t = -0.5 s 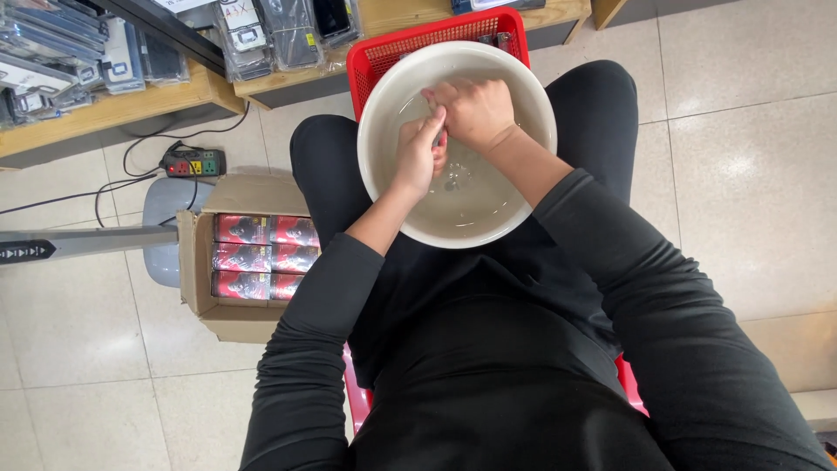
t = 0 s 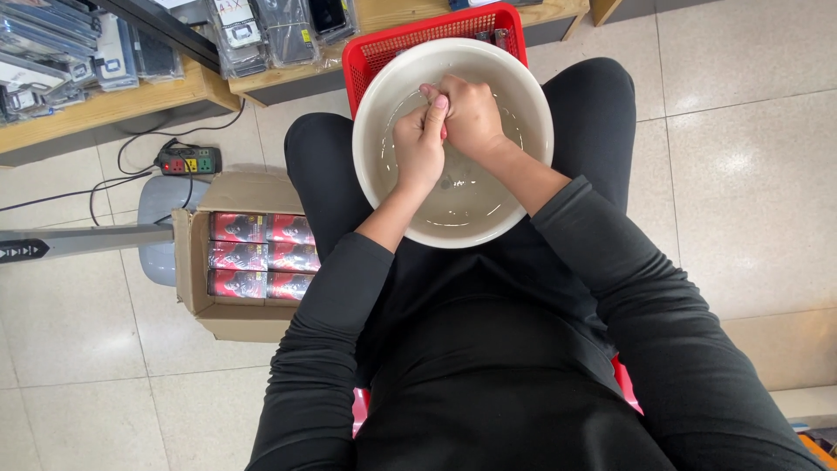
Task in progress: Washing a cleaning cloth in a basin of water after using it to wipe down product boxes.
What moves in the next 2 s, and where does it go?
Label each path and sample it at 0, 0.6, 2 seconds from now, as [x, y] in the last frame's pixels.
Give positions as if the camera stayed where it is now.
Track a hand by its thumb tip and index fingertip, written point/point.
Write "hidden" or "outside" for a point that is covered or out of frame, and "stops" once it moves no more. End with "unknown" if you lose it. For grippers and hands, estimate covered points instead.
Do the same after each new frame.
gray cleaning cloth: [437, 105] [439, 98] [401, 78]
left hand: [440, 99]/[440, 138] [406, 95]/[414, 124] [409, 112]/[396, 90]
right hand: [425, 87]/[451, 112] [443, 111]/[454, 96] [440, 57]/[437, 70]

